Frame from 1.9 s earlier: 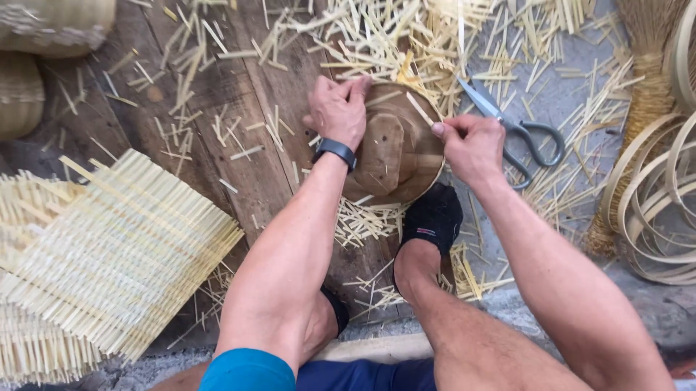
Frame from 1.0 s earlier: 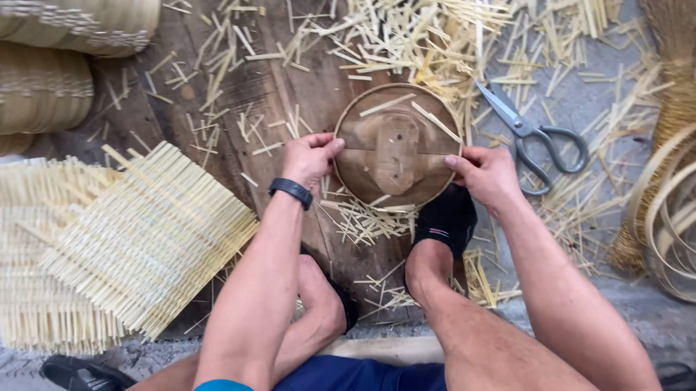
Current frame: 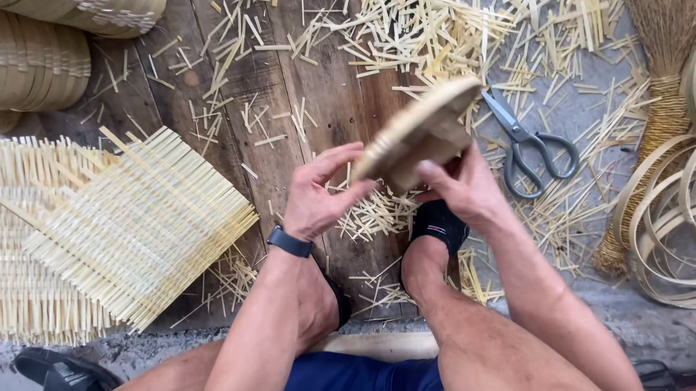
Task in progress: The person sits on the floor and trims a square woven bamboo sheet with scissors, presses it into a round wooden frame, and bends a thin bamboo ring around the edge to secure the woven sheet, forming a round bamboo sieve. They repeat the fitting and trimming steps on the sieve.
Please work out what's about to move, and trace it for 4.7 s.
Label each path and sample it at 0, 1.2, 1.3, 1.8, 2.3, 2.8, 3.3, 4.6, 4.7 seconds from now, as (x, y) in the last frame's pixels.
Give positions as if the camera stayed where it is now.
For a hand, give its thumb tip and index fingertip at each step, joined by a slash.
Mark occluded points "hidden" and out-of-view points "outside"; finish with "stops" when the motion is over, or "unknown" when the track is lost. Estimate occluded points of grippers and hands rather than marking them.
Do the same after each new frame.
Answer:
round wooden mold with handle: (422, 139) (447, 151) (438, 155) (388, 157) (385, 155) (361, 127) hidden hidden hidden
round woven bamboo sieve: (415, 125) (328, 81) (311, 59) hidden hidden hidden hidden hidden hidden
woven bamboo sheet: (141, 228) (141, 228) (141, 228) (141, 228) (141, 228) (136, 202) (370, 145) (352, 160) (352, 160)
left hand: (364, 174)/(362, 153) (290, 161)/(308, 143) (276, 149)/(294, 129) outside outside (185, 235)/(182, 192) (342, 171)/(319, 131) (235, 132)/(179, 104) (291, 110)/(289, 78)
right hand: (427, 159)/(447, 132) (485, 175)/(456, 144) (472, 180)/(446, 145) (455, 172)/(427, 175) (431, 181)/(421, 179) (437, 148)/(435, 138) (427, 144)/(432, 123) outside outside

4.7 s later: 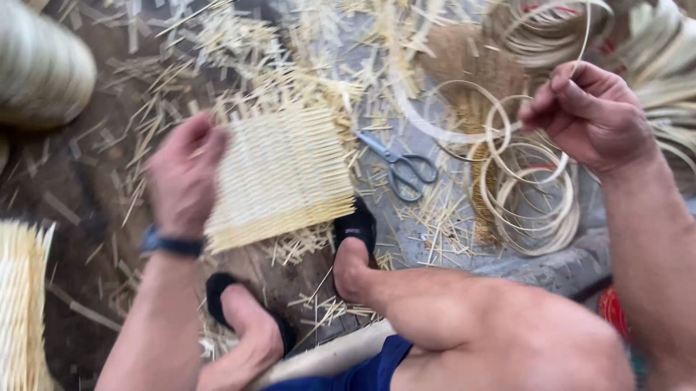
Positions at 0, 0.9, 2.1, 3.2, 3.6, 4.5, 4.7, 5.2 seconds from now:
woven bamboo sheet: (277, 176) (277, 176) (277, 176) (277, 176) (262, 150) (283, 160) (286, 167) (280, 159)
thin bamboo ring: (489, 60) (293, 152) (303, 171) (291, 168) hidden hidden hidden hidden
left hand: (217, 131)/(213, 115) (225, 148)/(229, 145) (253, 184)/(239, 186) (243, 180)/(237, 180) (270, 124)/(264, 113) (280, 121)/(279, 130) (279, 127)/(276, 138) (246, 124)/(260, 142)
right hand: (568, 89)/(562, 95) (345, 132)/(344, 126) (347, 157)/(353, 145) (337, 148)/(341, 144) (277, 228)/(261, 187) (299, 115)/(300, 119) (312, 115)/(320, 135) (306, 107)/(316, 119)

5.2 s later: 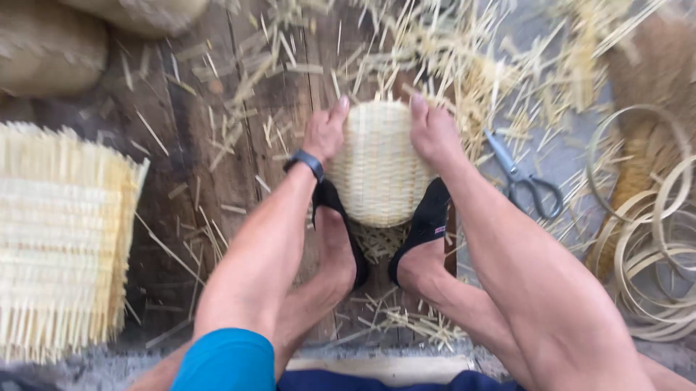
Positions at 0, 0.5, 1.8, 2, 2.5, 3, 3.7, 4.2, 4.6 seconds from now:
round wooden mold with handle: hidden (401, 141) (388, 153) (395, 156) (399, 160) (406, 163) (404, 173) stops
woven bamboo sheet: (380, 161) (421, 141) (406, 142) (412, 144) (416, 148) (433, 151) (439, 163) (431, 158) (428, 157)
large grey scissors: (519, 179) (519, 179) (491, 171) (507, 177) (505, 189) (470, 174) (452, 147) (464, 153) (462, 151)
left hand: (342, 99)/(345, 119) (385, 183)/(388, 170) (403, 190)/(412, 130) (402, 179)/(385, 124) (414, 184)/(404, 120) (414, 189)/(391, 142) (402, 196)/(407, 141) (386, 195)/(420, 156) (427, 193)/(419, 165)
right hand: (417, 98)/(420, 112) (514, 217)/(525, 206) (464, 181)/(467, 196) (481, 192)/(498, 203) (475, 203)/(479, 218) (470, 191)/(494, 189) (473, 155)/(492, 161) (491, 155)/(503, 165) (486, 159)/(500, 162)

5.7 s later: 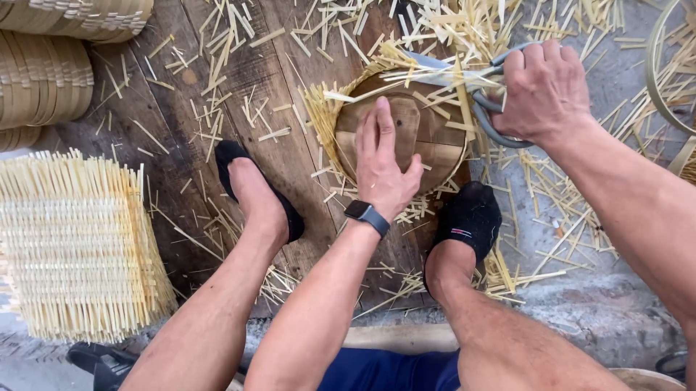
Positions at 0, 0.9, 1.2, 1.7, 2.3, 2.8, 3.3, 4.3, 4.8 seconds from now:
round wooden mold with handle: (400, 133) (384, 131) (384, 133) (390, 138) (381, 145) (386, 148) (408, 150) (420, 140) (413, 137)
woven bamboo sheet: (395, 130) (384, 126) (384, 128) (390, 135) (381, 145) (386, 148) (408, 150) (420, 140) (413, 137)
thin bamboo ring: hidden hidden hidden hidden hidden hidden (408, 150) (420, 140) (413, 137)
large grey scissors: (474, 81) (479, 84) (479, 97) (465, 88) (460, 87) (472, 96) (565, 51) (583, 57) (512, 121)
left hand: (415, 156)/(377, 97) (406, 164)/(405, 102) (420, 149)/(398, 113) (416, 167)/(410, 125) (392, 203)/(414, 163) (405, 182)/(410, 138) (388, 80)/(381, 92) (438, 160)/(423, 104) (432, 163)/(430, 102)
right hand: (498, 94)/(530, 78) (513, 89)/(534, 92) (490, 120)/(520, 105) (488, 91)/(520, 76) (503, 94)/(521, 87) (496, 104)/(521, 95) (478, 127)/(488, 109) (555, 121)/(603, 90) (525, 142)/(557, 128)

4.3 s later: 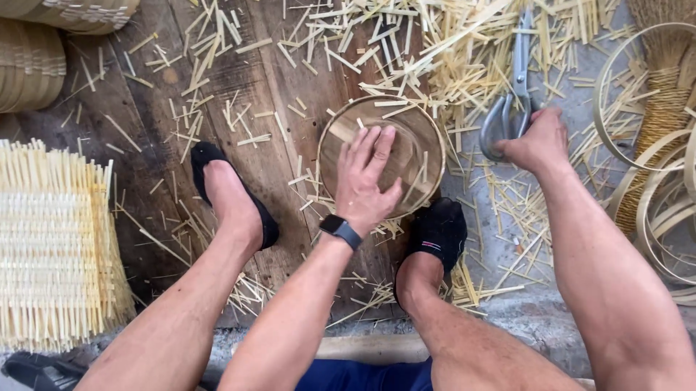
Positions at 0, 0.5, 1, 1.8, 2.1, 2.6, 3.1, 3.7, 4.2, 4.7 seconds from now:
round wooden mold with handle: (383, 156) (375, 152) (366, 159) (365, 137) (372, 167) (372, 170) (475, 148) (480, 152) (465, 115) (322, 168)
woven bamboo sheet: (383, 156) (377, 153) (369, 157) (373, 128) (380, 155) (375, 161) (344, 162) (266, 15) outside outside
thin bamboo ring: (383, 156) (377, 153) (370, 156) (373, 127) (381, 155) (376, 161) (345, 162) (266, 15) outside hidden
large grey scissors: (519, 92) (465, 143) (493, 114) (486, 90) stops
left hand: (399, 176)/(386, 123) (393, 178)/(393, 121) (320, 183)/(311, 177) (354, 177)/(355, 176) (321, 159)/(311, 154) (319, 152)/(316, 147) (284, 143)/(284, 141) (273, 98)/(282, 99) outside (299, 132)/(284, 107)
right hand: (498, 146)/(536, 121) (474, 162)/(500, 152) (478, 167)/(512, 134) (430, 156)/(436, 156) (413, 181)/(452, 131) (359, 203)/(379, 128) (471, 163)/(539, 103) (466, 165)/(530, 103) (467, 161)/(535, 101) (415, 144)/(419, 147)

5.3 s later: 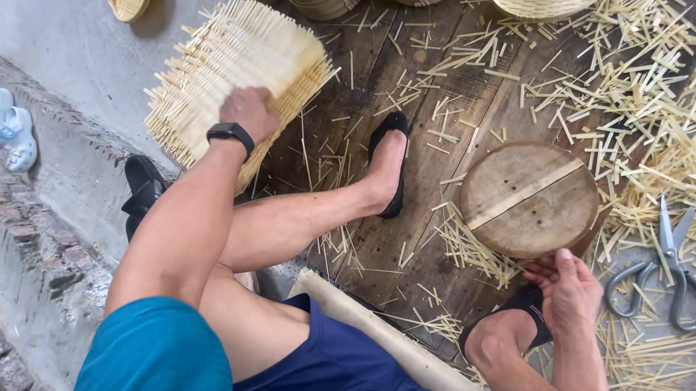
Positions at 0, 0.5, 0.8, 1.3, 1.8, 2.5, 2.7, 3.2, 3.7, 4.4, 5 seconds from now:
woven bamboo sheet: (239, 87) (239, 28) (474, 106) (538, 211) (538, 212) (534, 210) (535, 207) (533, 209) (528, 202) (573, 240) (573, 240)
thin bamboo ring: outside outside outside outside outside outside outside outside outside outside (623, 233)
left hand: (271, 111)/(269, 108) (213, 54)/(217, 46) (433, 175)/(451, 159) (513, 251)/(529, 253) (474, 178)/(477, 123) (468, 183)/(447, 118) (522, 209)/(589, 260) (481, 226)/(528, 234) (468, 227)/(536, 233) (635, 158)/(641, 192) (535, 146)/(534, 173)
right hand: (560, 251)/(547, 251) (574, 250)/(559, 249) (655, 255)/(591, 226) (578, 244)/(585, 234) (577, 245)/(585, 233) (577, 246)/(584, 238) (579, 244)/(586, 238) (582, 241)/(598, 237) outside outside outside

